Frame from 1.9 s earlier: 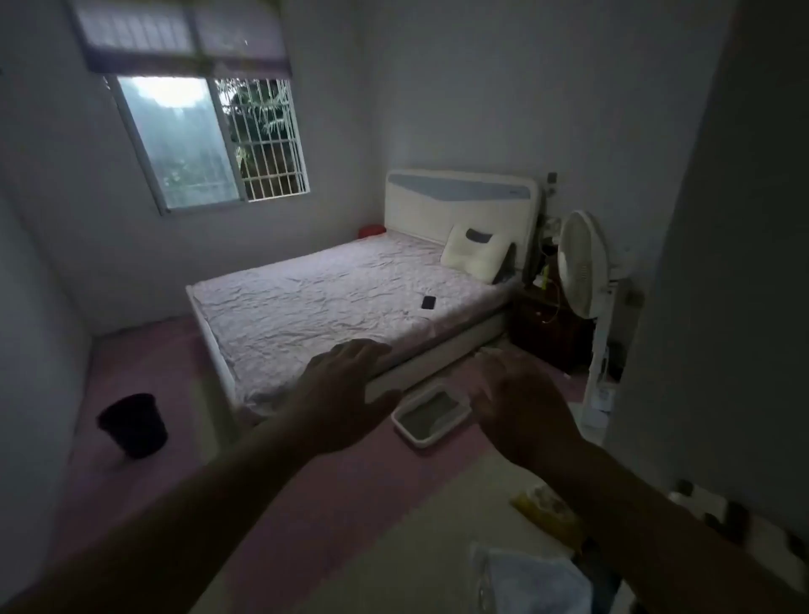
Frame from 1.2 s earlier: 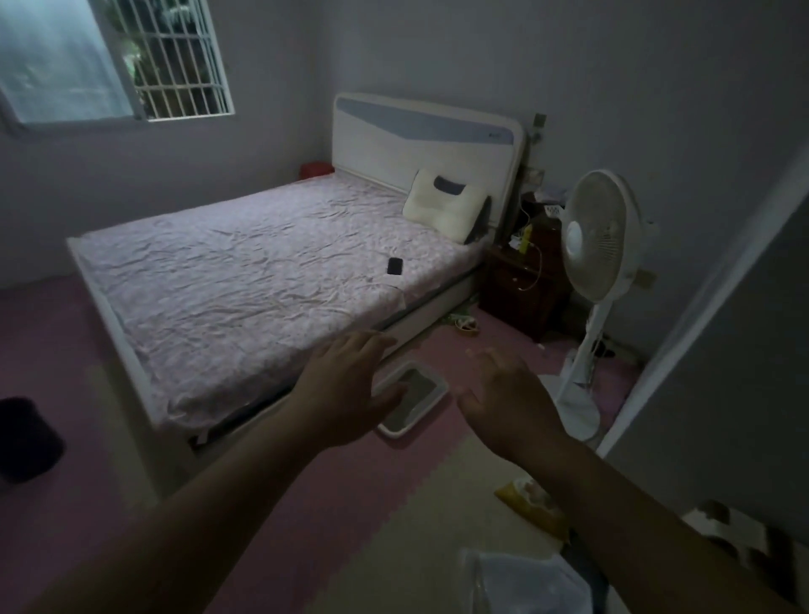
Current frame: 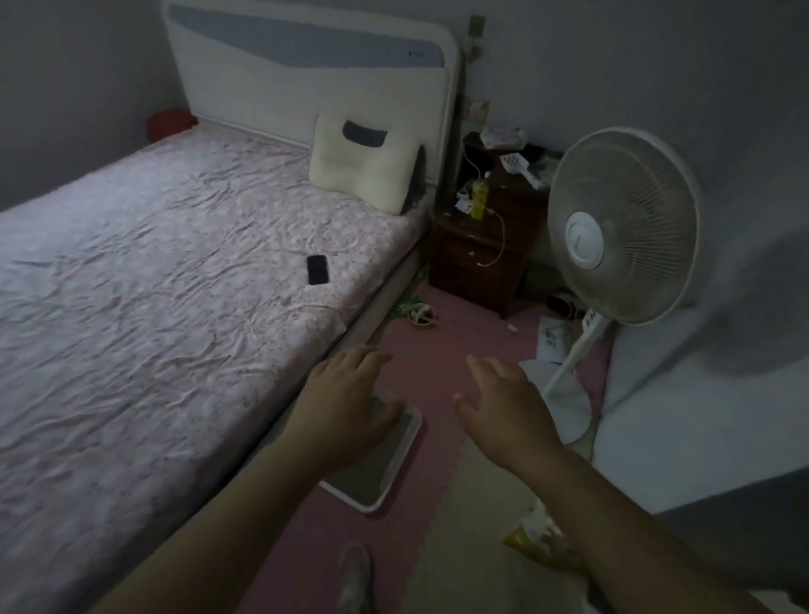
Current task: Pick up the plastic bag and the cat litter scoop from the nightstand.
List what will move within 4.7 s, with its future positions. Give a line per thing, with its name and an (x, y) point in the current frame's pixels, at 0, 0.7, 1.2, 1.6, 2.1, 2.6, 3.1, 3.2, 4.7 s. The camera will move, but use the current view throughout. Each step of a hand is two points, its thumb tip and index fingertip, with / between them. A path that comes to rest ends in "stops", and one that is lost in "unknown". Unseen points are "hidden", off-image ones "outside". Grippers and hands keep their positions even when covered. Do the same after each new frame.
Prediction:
translucent white plastic bag: (547, 170) (547, 170) (547, 170) (547, 170) (547, 170) (547, 170) (547, 170) (547, 170) (561, 159)
left hand: (404, 397)/(391, 351) (464, 267)/(458, 248) (490, 244)/(483, 224) (473, 228)/(467, 215) (493, 208)/(487, 199) (503, 183)/(496, 174) (496, 148)/(496, 147) (498, 143)/(498, 143) (515, 146)/(519, 142)
right hand: (457, 388)/(471, 348) (494, 280)/(513, 261) (511, 247)/(521, 234) (500, 232)/(507, 224) (501, 220)/(507, 219) (503, 200)/(507, 203) (500, 164)/(506, 165) (505, 158)/(513, 159) (572, 155)/(571, 165)

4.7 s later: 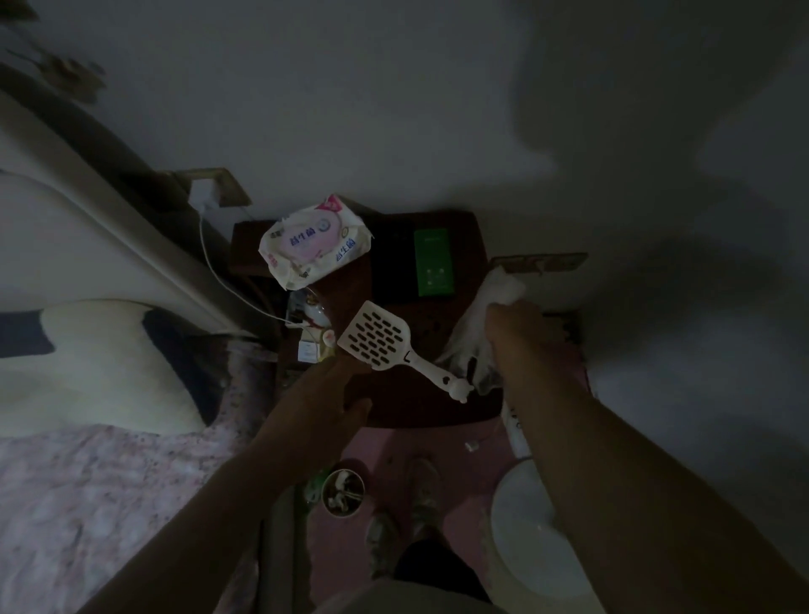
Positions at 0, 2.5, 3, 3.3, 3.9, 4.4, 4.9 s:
translucent white plastic bag: (480, 327) (79, 499) (32, 490) (134, 481) (245, 465) (235, 485) (237, 547)
white slotted cat litter scoop: (396, 348) (396, 348) (396, 348) (396, 348) (394, 346) (387, 342) (318, 437)
left hand: (367, 401)/(368, 365) (150, 524)/(103, 483) outside (122, 445)/(102, 453) (252, 407)/(255, 413) (243, 436)/(252, 449) (247, 494)/(254, 494)
right hand: (504, 310)/(505, 318) (23, 424)/(8, 405) (96, 535)/(122, 518) (144, 551)/(173, 484) (417, 361)/(423, 338) (411, 371)/(418, 361) (318, 503)/(333, 492)

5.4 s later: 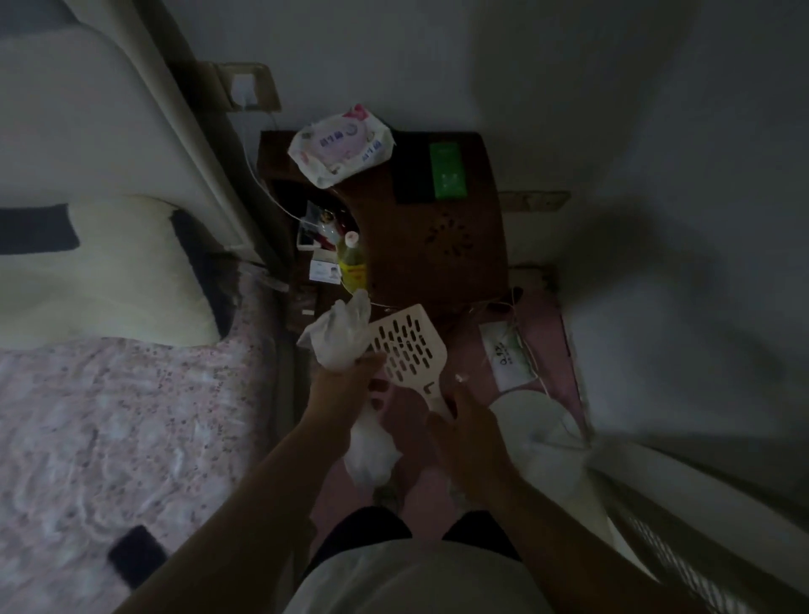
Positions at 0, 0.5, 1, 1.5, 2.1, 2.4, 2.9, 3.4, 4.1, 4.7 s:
translucent white plastic bag: (356, 399) (421, 435) (445, 503) outside outside outside outside outside outside outside
white slotted cat litter scoop: (417, 361) (484, 399) (507, 471) outside outside outside outside outside outside outside
left hand: (384, 356)/(380, 355) (451, 386)/(449, 380) (468, 462)/(470, 457) outside outside outside outside outside outside outside
right hand: (432, 410)/(433, 396) (492, 454)/(498, 447) (526, 538)/(525, 524) outside outside outside outside outside outside outside

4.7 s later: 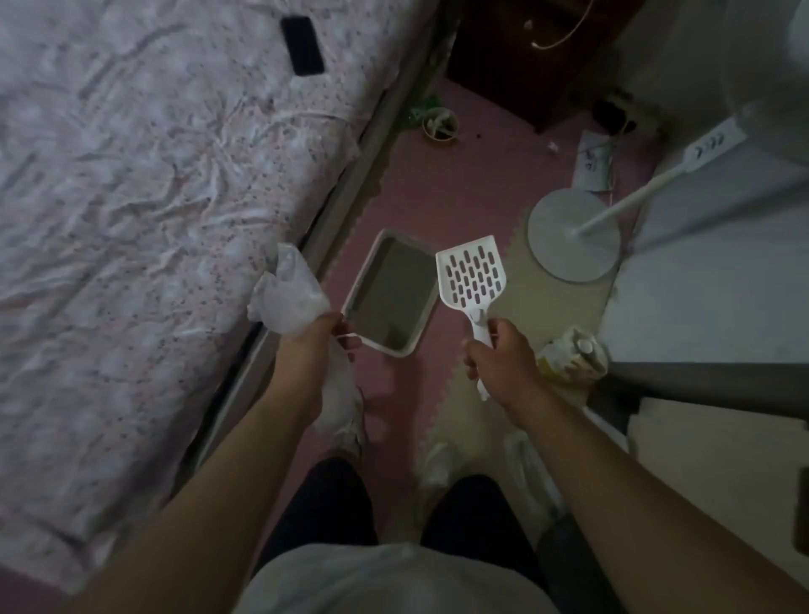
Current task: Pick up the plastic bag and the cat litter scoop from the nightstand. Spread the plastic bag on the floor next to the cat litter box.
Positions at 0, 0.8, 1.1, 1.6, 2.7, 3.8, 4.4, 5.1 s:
translucent white plastic bag: (316, 335) (390, 343) (400, 336) (399, 338) (414, 357) (406, 372) (366, 363) (356, 372)
white slotted cat litter scoop: (474, 290) (464, 341) (454, 336) (444, 342) (443, 351) stops
left hand: (335, 316)/(340, 318) (404, 345)/(408, 350) (412, 339)/(414, 343) (410, 340)/(410, 343) (406, 381)/(408, 342) (408, 381)/(414, 341) (359, 343)/(352, 339) (338, 357)/(336, 344)
right hand: (469, 343)/(470, 334) (457, 366)/(459, 364) (449, 356)/(453, 343) (439, 359)/(445, 357) (425, 349)/(427, 352) (404, 345)/(397, 348) (369, 366)/(369, 346) (353, 345)/(354, 351)

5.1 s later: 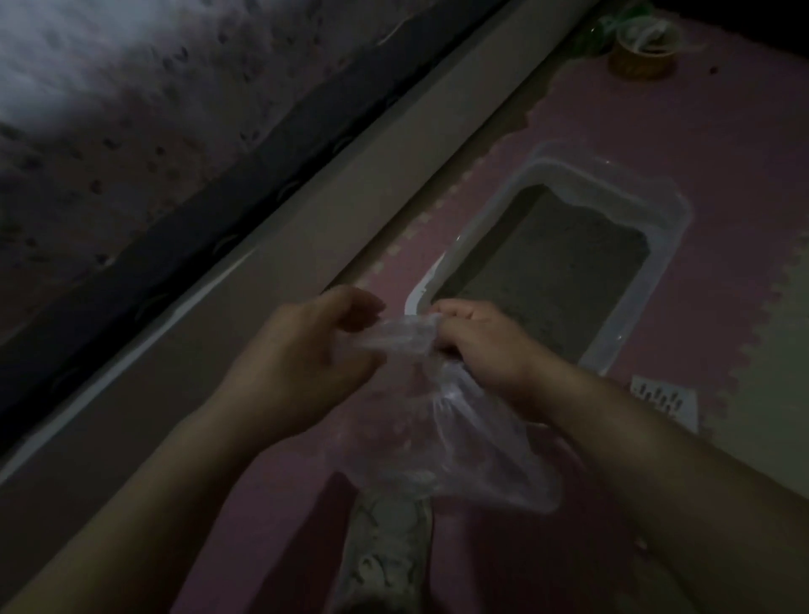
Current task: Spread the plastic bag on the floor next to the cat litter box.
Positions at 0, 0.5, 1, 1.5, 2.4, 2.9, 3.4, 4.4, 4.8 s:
translucent white plastic bag: (430, 418) (386, 417) (374, 420) (376, 422) (367, 418) (365, 435) (372, 394) (377, 395) (380, 396)
left hand: (383, 351)/(385, 307) (351, 338)/(379, 329) (331, 381)/(324, 317) (379, 485)/(375, 433) (330, 464)/(329, 433) (355, 428)/(370, 417) (374, 393)/(372, 334) (386, 429)/(375, 357) (382, 378)/(389, 341)
right hand: (434, 333)/(436, 349) (418, 401)/(394, 378) (370, 456)/(384, 368) (400, 469)/(400, 395) (416, 441)/(424, 408) (387, 468)/(389, 445) (438, 468)/(422, 422) (409, 427)/(414, 418) (423, 454)/(408, 429)

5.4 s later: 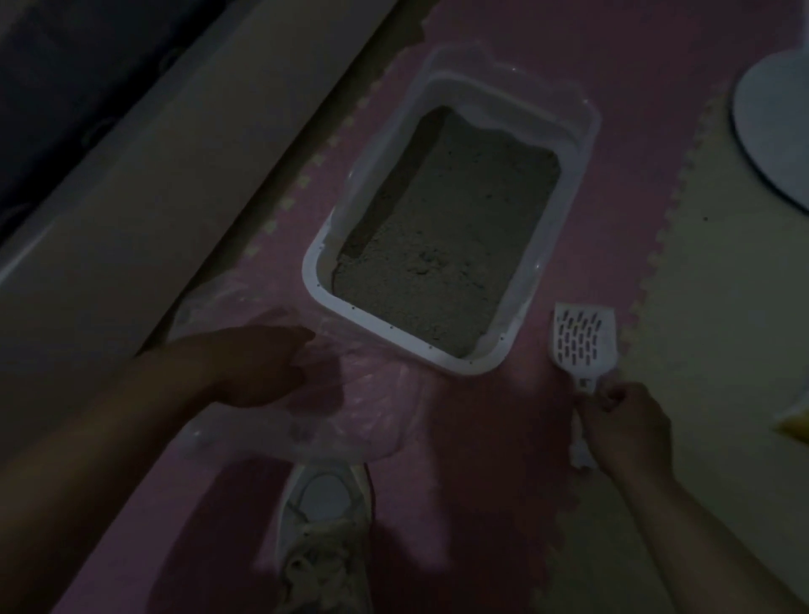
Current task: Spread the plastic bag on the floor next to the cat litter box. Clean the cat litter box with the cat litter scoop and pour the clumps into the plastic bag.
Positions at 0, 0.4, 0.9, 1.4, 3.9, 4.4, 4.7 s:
white slotted cat litter scoop: (584, 361) (588, 362) (621, 329) (471, 280) hidden (482, 172) (482, 189)
left hand: (309, 364)/(314, 317) (323, 353)/(331, 320) (333, 285)/(337, 321) (334, 285)/(338, 306) unknown
right hand: (581, 398)/(599, 400) (572, 393)/(578, 402) (592, 364)/(600, 381) (449, 292)/(428, 309) unknown

